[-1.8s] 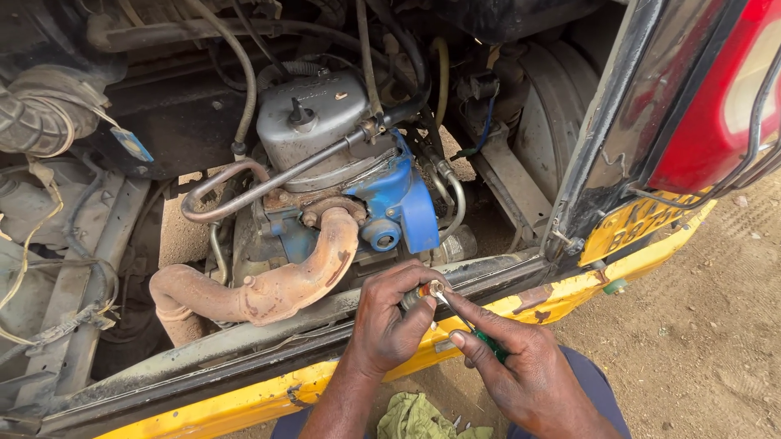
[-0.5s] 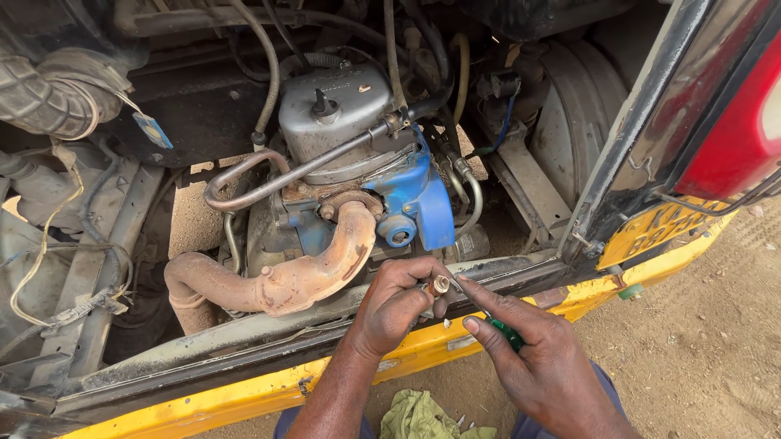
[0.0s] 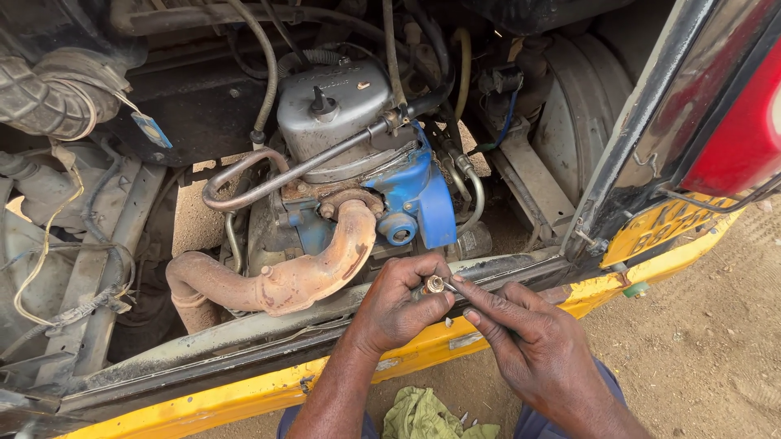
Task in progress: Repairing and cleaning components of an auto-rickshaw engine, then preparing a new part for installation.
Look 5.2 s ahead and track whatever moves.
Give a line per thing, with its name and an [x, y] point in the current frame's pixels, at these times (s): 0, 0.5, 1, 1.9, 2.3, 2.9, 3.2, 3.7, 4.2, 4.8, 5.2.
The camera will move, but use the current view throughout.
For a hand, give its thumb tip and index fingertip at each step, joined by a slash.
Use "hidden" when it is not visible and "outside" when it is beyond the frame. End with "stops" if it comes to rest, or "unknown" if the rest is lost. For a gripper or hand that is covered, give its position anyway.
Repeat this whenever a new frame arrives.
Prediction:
spark plug: [432, 285] [431, 288] [436, 288] [440, 286] [440, 288] [437, 290] [438, 289] [430, 287] [433, 303] [434, 311] [442, 315]
green-handled screwdriver: [491, 315] [471, 298] [496, 297] hidden hidden hidden hidden [499, 310] [495, 326] [491, 332] [502, 334]
left hand: [449, 301]/[443, 295] [463, 303]/[487, 270] [467, 307]/[486, 284] [470, 296]/[483, 286] [459, 299]/[485, 285] [457, 301]/[484, 284] [457, 299]/[477, 288] [463, 293]/[471, 260] [466, 293]/[440, 301] [455, 300]/[438, 305] [461, 297]/[425, 317]
right hand: [476, 322]/[461, 276] [471, 315]/[445, 281] [486, 309]/[462, 273] [484, 315]/[452, 281] [490, 318]/[448, 285] [507, 323]/[446, 287] [491, 321]/[442, 284] [483, 329]/[464, 281] [476, 328]/[456, 295] [474, 338]/[447, 301] [481, 340]/[462, 307]

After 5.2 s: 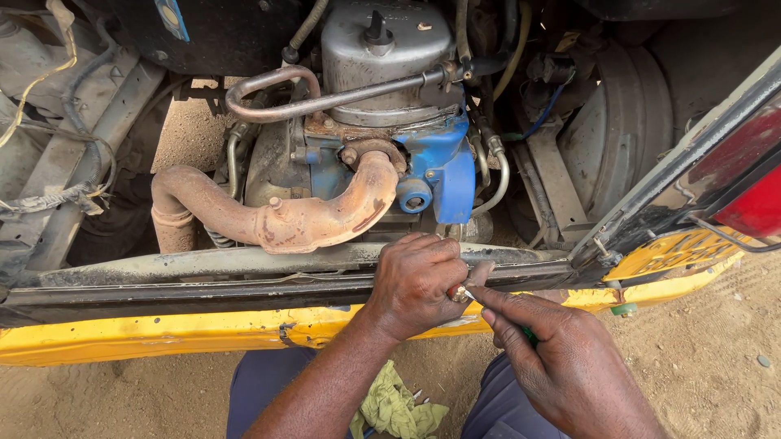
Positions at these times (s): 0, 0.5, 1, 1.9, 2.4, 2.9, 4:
spark plug: [459, 293] [463, 294] [470, 294] [471, 298] [471, 289] [454, 270] [448, 260]
green-handled screwdriver: [515, 324] [510, 323] [516, 322] [513, 321] [522, 325] [509, 311] [503, 309]
left hand: [482, 279]/[441, 291] [475, 283]/[452, 286] [468, 276]/[475, 251] [469, 282]/[461, 283] [466, 289]/[460, 284] [476, 272]/[467, 269] [469, 264]/[471, 263]
right hand: [493, 325]/[478, 289] [490, 323]/[482, 295] [492, 318]/[489, 294] [494, 321]/[491, 303] [497, 315]/[490, 286] [481, 304]/[474, 270] [473, 290]/[468, 254]

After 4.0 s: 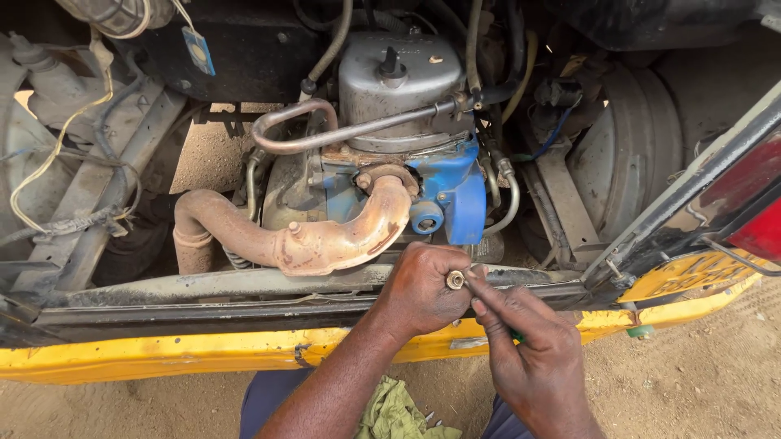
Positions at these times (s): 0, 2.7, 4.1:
green-handled screwdriver: [509, 328] [590, 340] [534, 376]
left hand: [476, 283]/[478, 282] [487, 382]/[483, 288] [474, 266]/[477, 266]
right hand: [479, 309]/[474, 274] [577, 314]/[570, 319] [497, 300]/[489, 314]

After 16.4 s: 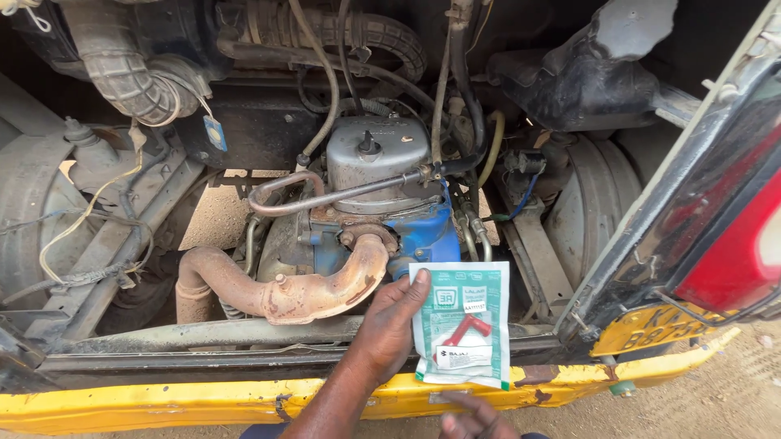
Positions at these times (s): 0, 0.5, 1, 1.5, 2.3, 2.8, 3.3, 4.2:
green-handled screwdriver: hidden [502, 377] [506, 383] [509, 385] hidden hidden hidden [593, 389]
green and white spare-part packet: [461, 324] [474, 290] [466, 293] [472, 297] [464, 313] [461, 325] [463, 333] [533, 324]
left hand: [422, 273]/[452, 290] [473, 337]/[472, 296] [468, 328]/[468, 308] [474, 317]/[478, 308] [467, 310]/[472, 311] [458, 301]/[469, 312] [459, 302]/[467, 301] [475, 334]/[471, 313]
right hand: [438, 417]/[445, 402] [486, 332]/[480, 338] [493, 330]/[481, 333] [494, 338]/[482, 343] [484, 356]/[474, 366] [475, 370]/[470, 382] [469, 379]/[462, 383] [589, 347]/[584, 329]

